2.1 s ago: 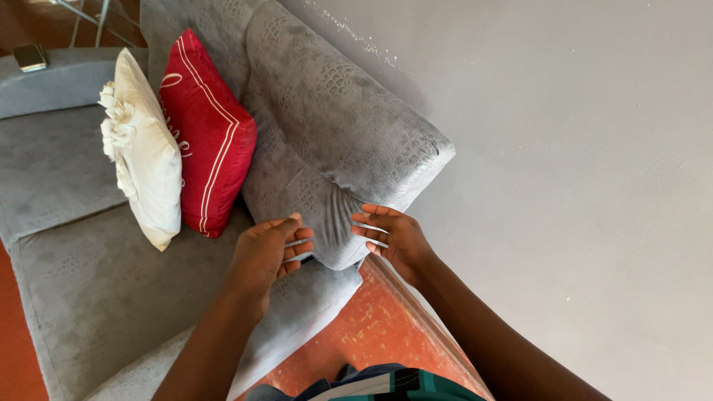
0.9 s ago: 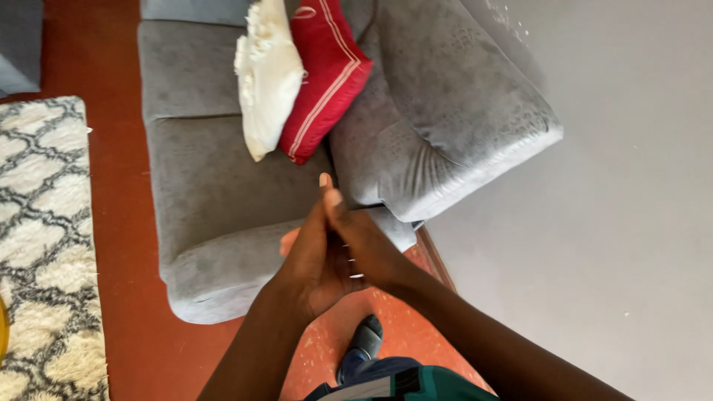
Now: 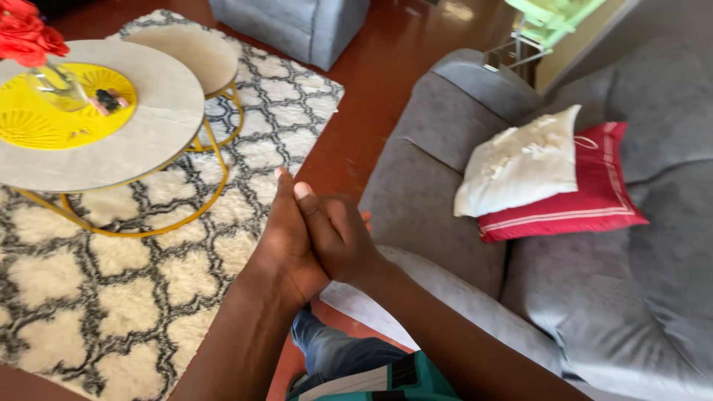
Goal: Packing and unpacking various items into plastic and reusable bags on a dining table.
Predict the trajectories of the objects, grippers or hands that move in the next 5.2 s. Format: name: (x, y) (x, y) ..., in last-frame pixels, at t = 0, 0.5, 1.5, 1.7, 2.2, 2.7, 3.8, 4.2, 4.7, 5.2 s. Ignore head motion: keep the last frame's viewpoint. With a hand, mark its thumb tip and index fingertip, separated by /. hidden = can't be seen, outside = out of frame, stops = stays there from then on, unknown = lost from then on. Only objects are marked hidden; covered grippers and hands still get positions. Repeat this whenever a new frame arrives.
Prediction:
left hand: (279, 174)/(348, 198) (317, 31)/(371, 79) (498, 5)/(493, 10) (496, 6)/(490, 8) (505, 14)/(498, 10) (521, 21)/(515, 17) (501, 14)/(495, 12) (464, 5)/(465, 17) outside outside
right hand: (300, 191)/(305, 236) (347, 70)/(343, 101) (480, 2)/outside outside (498, 7)/(503, 6) (512, 18)/(518, 14) (495, 8)/(501, 4) outside outside/(451, 6) outside

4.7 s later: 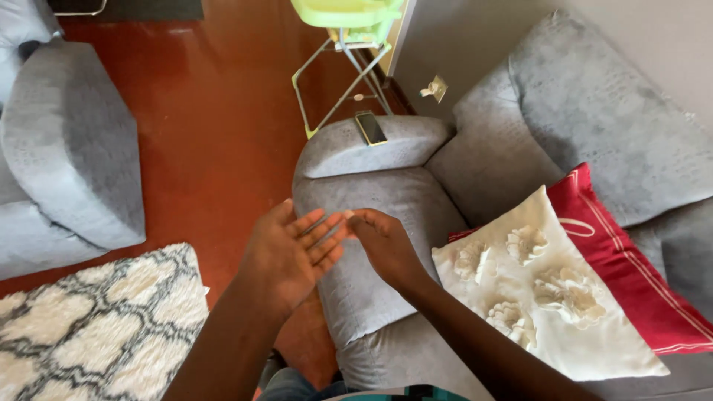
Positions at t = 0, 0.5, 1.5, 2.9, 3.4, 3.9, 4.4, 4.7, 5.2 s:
left hand: (283, 202)/(322, 214) (238, 140)/(297, 159) outside outside outside outside outside outside outside
right hand: (349, 218)/(340, 225) (264, 152)/(271, 178) outside/(186, 2) outside outside outside outside outside outside

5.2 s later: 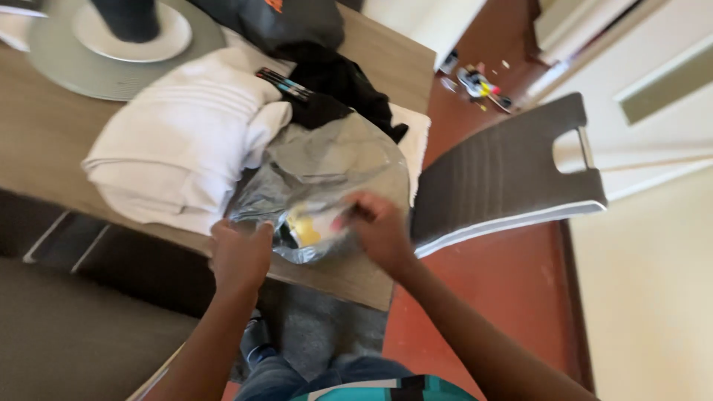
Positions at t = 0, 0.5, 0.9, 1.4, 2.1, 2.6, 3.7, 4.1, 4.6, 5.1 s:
grey plastic bag: (323, 184) (349, 192) (370, 184) (371, 180) (334, 183) (340, 188) (379, 156) (370, 141) (372, 171) (363, 177)
yellow and white folded cloth: (312, 226) (345, 194) (362, 186) (359, 193) (342, 204) (352, 201) (380, 173) (421, 187) (399, 198) (371, 204)
left hand: (272, 226)/(230, 226) (288, 180)/(283, 195) (357, 157)/(364, 146) (339, 180)/(329, 158) (312, 215)/(325, 224) (331, 230)/(328, 237) (357, 170)/(338, 120) (328, 181)/(329, 180) (313, 190)/(324, 190) (318, 214)/(316, 230)
right hand: (341, 226)/(337, 214) (452, 144)/(444, 164) (452, 156)/(484, 131) (338, 209)/(337, 230) (358, 209)/(345, 230) (346, 195)/(333, 209) (404, 162)/(385, 169) (428, 162)/(394, 173) (407, 187)/(389, 196) (385, 199)/(372, 209)

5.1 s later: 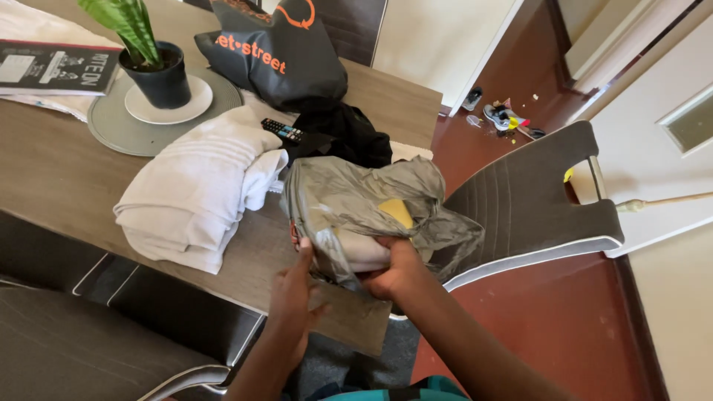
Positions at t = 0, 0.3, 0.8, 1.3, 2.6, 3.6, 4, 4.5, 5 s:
grey plastic bag: (362, 214) (354, 222) (358, 227) (354, 251) (357, 239) (360, 239) (381, 239) (380, 249) (391, 296)
yellow and white folded cloth: (368, 239) (363, 241) (366, 255) (375, 269) (388, 259) (386, 248) (396, 251) (370, 230) (394, 243)
left hand: (304, 249)/(306, 265) (299, 260)/(317, 281) (297, 273)/(295, 272) (367, 301)/(345, 248) (380, 299)/(390, 253) (377, 266)/(372, 220) (393, 257)/(384, 211) (442, 253)/(414, 260) (407, 217)/(386, 226)
right hand: (379, 235)/(370, 244) (364, 246)/(353, 253) (376, 251)/(367, 259) (414, 257)/(424, 247) (451, 231)/(430, 232) (414, 258)/(410, 259) (444, 233)/(438, 238) (453, 218)/(425, 198) (490, 217)/(424, 209)

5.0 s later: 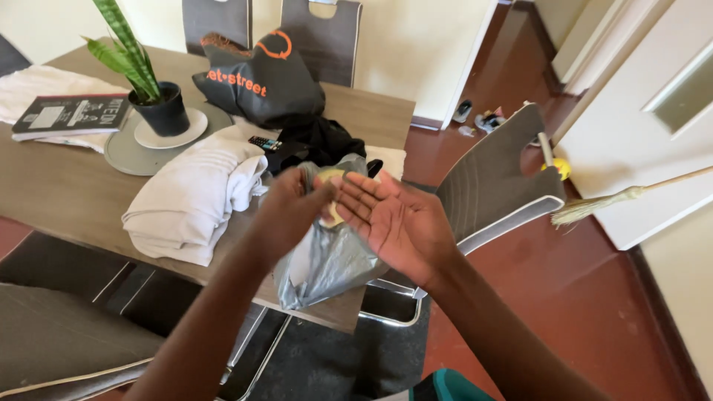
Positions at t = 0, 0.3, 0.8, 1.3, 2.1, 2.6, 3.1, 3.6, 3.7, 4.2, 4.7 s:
grey plastic bag: (329, 251) (312, 324) outside outside outside outside (603, 107) (520, 71) (509, 71) (458, 67) (417, 64)
yellow and white folded cloth: (328, 206) (326, 263) outside outside outside outside (601, 99) (518, 66) (506, 63) (453, 63) (409, 63)
left hand: (334, 183)/(321, 194) (350, 193)/(338, 194) (516, 357)/(523, 398) outside outside outside (605, 49)/(589, 79) (501, 14)/(482, 49) (481, 10)/(467, 51) (412, 22)/(413, 39) (366, 39)/(371, 69)
right hand: (388, 171)/(345, 175) (402, 221)/(355, 192) (622, 398)/(549, 379) outside outside outside (636, 68)/(622, 75) (517, 38)/(507, 43) (497, 28)/(488, 35) (433, 16)/(426, 24) (371, 25)/(366, 33)

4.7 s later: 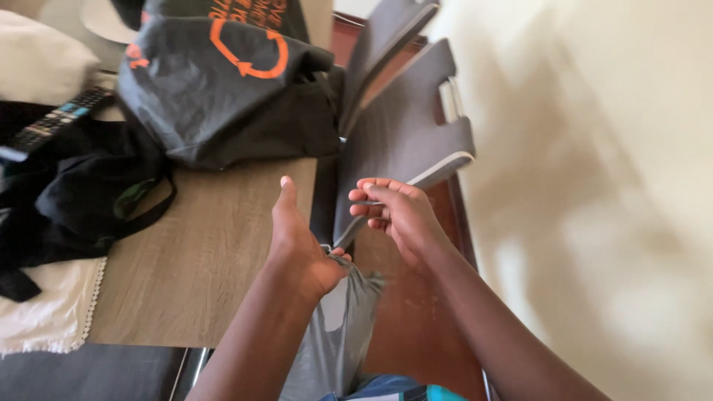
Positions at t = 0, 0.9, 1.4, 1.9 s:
grey plastic bag: (338, 329) (361, 255) (355, 262) (356, 284)
black reusable bag with orange print: (228, 89) (231, 84) (247, 71) (287, 143)
left hand: (283, 178)/(304, 228) (278, 146)/(296, 186) (265, 141)/(283, 189) (319, 187)/(328, 192)
right hand: (373, 187)/(361, 185) (309, 113)/(327, 102) (288, 126)/(288, 141) (376, 144)/(350, 160)

